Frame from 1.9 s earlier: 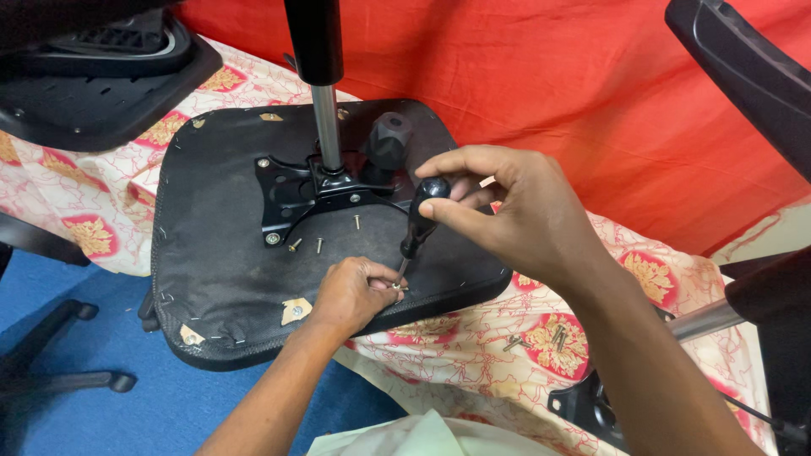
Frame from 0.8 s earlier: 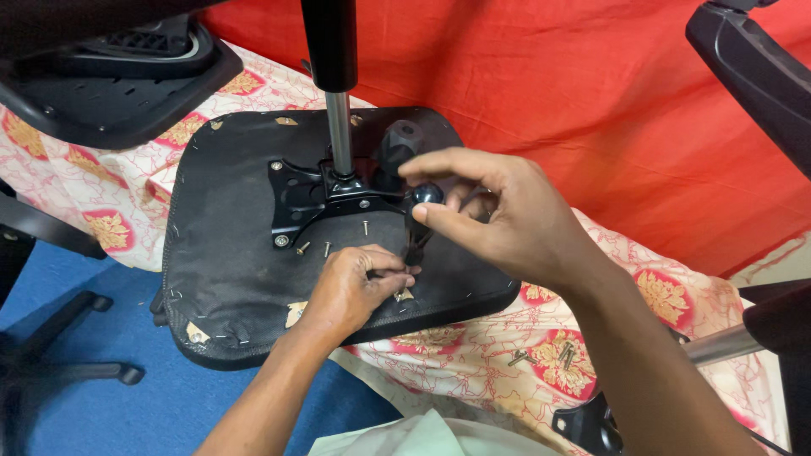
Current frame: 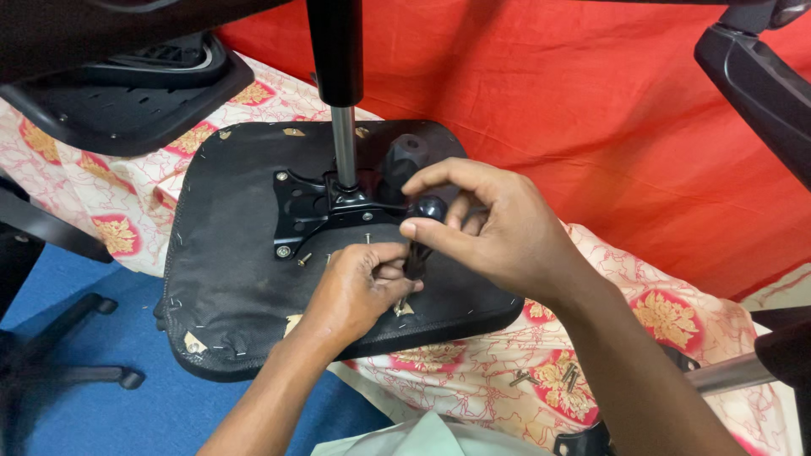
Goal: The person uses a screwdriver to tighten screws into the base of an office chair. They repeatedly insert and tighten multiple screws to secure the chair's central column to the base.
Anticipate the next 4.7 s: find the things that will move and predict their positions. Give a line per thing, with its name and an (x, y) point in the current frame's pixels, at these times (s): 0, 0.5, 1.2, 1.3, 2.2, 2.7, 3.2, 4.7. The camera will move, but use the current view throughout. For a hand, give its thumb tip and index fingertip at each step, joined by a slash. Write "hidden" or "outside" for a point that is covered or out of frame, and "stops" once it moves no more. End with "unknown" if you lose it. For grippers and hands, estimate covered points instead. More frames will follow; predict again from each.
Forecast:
black-handled screwdriver: (418, 250) (419, 245) (426, 237) (425, 237) (429, 236) (424, 236) (423, 244) (445, 244)
left hand: (410, 288)/(412, 273) (427, 258)/(410, 217) (434, 267)/(401, 214) (439, 271)/(406, 225) (439, 266)/(410, 229) (433, 271)/(408, 229) (432, 271)/(411, 227) (440, 270)/(414, 222)
right hand: (412, 235)/(411, 201) (417, 236)/(420, 199) (423, 246)/(421, 208) (417, 250)/(424, 212) (417, 247)/(418, 213) (417, 247)/(430, 203) (418, 257)/(426, 216) (440, 269)/(435, 219)

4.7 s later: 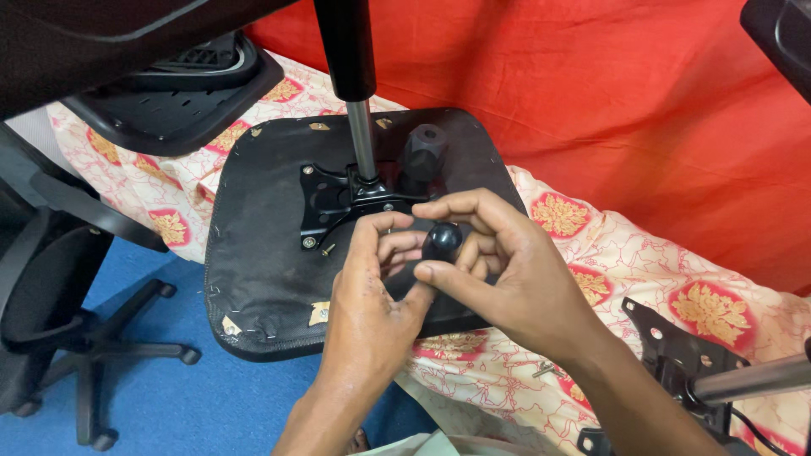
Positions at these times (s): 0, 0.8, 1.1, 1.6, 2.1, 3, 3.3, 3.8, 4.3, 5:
black-handled screwdriver: (438, 248) (434, 251) (438, 251) (448, 240) (434, 234) (415, 249) (404, 247) (405, 254) (415, 244) (403, 249)
left hand: (435, 275)/(408, 226) (451, 284)/(415, 228) (438, 273)/(405, 224) (435, 266)/(409, 218) (424, 260)/(398, 212) (420, 278)/(402, 214) (406, 275)/(388, 210) (415, 283)/(402, 224) (415, 275)/(399, 207) (410, 275)/(399, 196)
right hand: (429, 275)/(425, 223) (439, 268)/(439, 225) (452, 278)/(442, 221) (450, 268)/(440, 201) (435, 261)/(434, 199) (399, 260)/(420, 226) (396, 258)/(395, 219) (385, 263)/(398, 238) (395, 255)/(413, 224) (408, 239)/(393, 217)

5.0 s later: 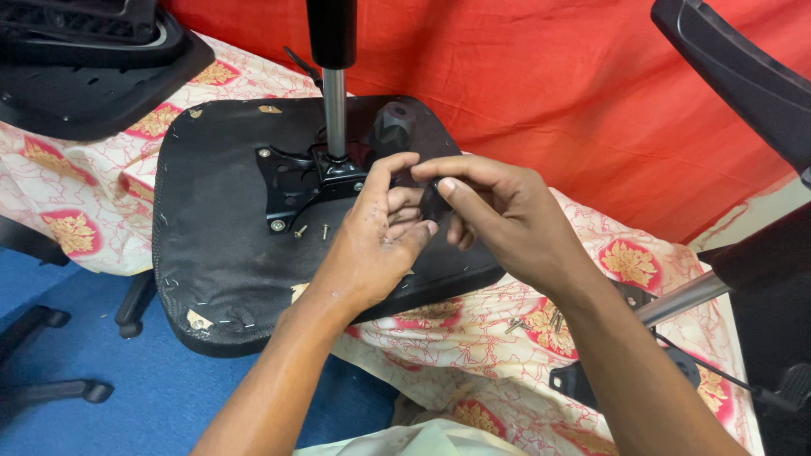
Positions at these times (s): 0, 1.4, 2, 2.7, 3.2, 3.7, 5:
black-handled screwdriver: (430, 206) (420, 222) (423, 210) (425, 211) (426, 208) (428, 209) (429, 220)
left hand: (433, 232)/(417, 160) (441, 235)/(419, 191) (430, 231)/(417, 197) (432, 224)/(411, 180) (436, 223)/(407, 177) (434, 222)/(403, 185) (446, 237)/(431, 192)
right hand: (444, 191)/(421, 176) (415, 197)/(430, 170) (413, 208)/(432, 177) (437, 200)/(422, 170) (433, 203)/(419, 173) (446, 204)/(426, 174) (426, 200)/(441, 180)

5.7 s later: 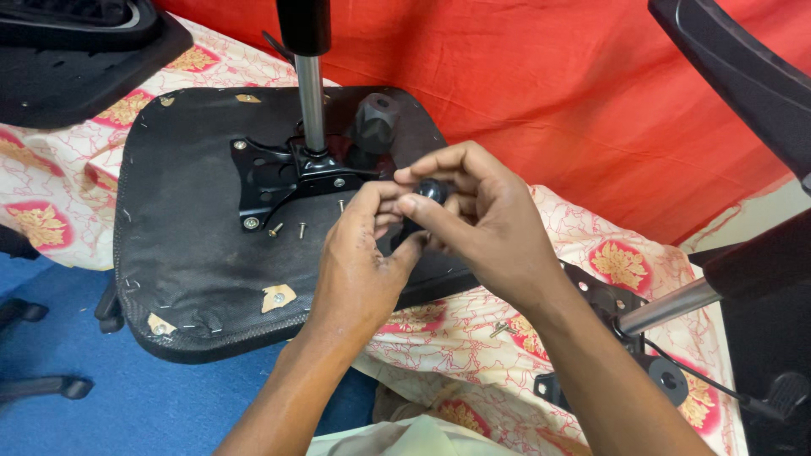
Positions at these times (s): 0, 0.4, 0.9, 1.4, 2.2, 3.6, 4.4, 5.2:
black-handled screwdriver: (416, 220) (409, 223) (406, 220) (414, 225) (415, 217) (395, 277) (429, 228) (420, 197)
left hand: (423, 238)/(402, 204) (423, 239)/(406, 199) (423, 234)/(402, 196) (435, 238)/(406, 185) (420, 235)/(391, 183) (411, 291)/(394, 213) (450, 250)/(430, 204) (425, 219)/(407, 174)
right hand: (417, 200)/(418, 174) (411, 208)/(424, 180) (400, 212)/(416, 181) (417, 205)/(440, 184) (438, 206)/(418, 172) (424, 285)/(407, 249) (440, 229)/(453, 211) (422, 189)/(404, 159)

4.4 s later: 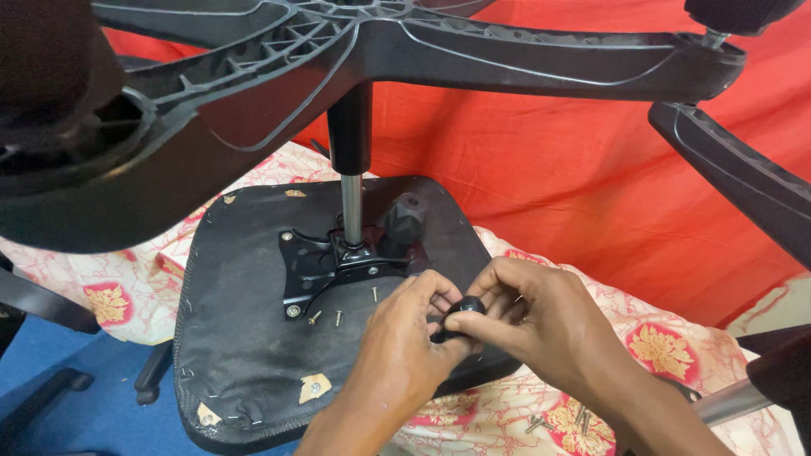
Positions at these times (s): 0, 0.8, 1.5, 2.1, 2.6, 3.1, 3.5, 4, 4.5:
black-handled screwdriver: (452, 322) (444, 296) (424, 301) (425, 302) (422, 309) (424, 312) (428, 307) (429, 309) (429, 318)
left hand: (474, 345)/(453, 299) (449, 314)/(431, 269) (437, 316)/(423, 248) (447, 297)/(419, 244) (445, 303)/(430, 246) (447, 307)/(430, 246) (439, 302)/(432, 246) (432, 294)/(429, 242) (445, 315)/(430, 247)
right hand: (463, 324)/(476, 304) (445, 297)/(428, 264) (427, 285)/(438, 263) (426, 258)/(456, 251) (417, 268)/(470, 265) (420, 273)/(464, 274) (427, 279)/(459, 268) (425, 281)/(431, 258) (415, 297)/(428, 265)

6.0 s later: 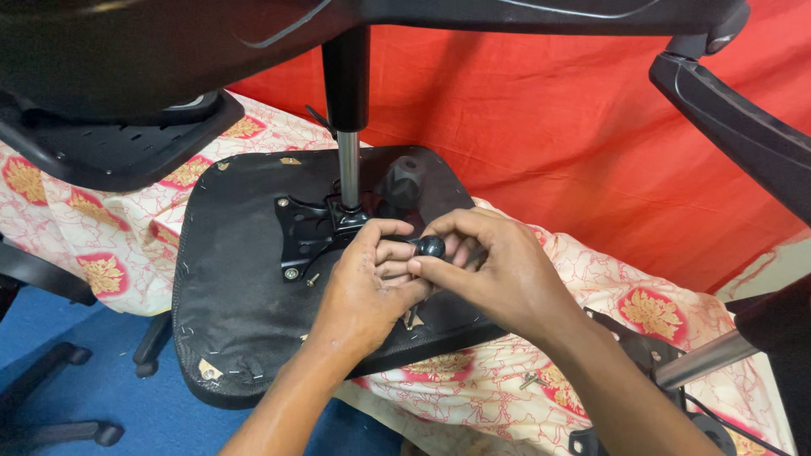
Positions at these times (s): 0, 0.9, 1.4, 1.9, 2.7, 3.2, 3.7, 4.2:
black-handled screwdriver: (426, 261) (446, 257) (445, 259) (445, 260) (444, 259) (452, 259) (426, 257) (434, 264)
left hand: (440, 285)/(417, 228) (447, 284)/(434, 232) (444, 283)/(431, 231) (445, 285)/(430, 232) (442, 284)/(436, 236) (446, 297)/(436, 253) (442, 281)/(436, 263) (454, 288)/(455, 259)
right hand: (413, 267)/(426, 238) (443, 265)/(445, 234) (441, 268)/(447, 236) (438, 269)/(448, 238) (434, 266)/(446, 236) (451, 258)/(449, 228) (431, 267)/(427, 230) (448, 265)/(421, 229)

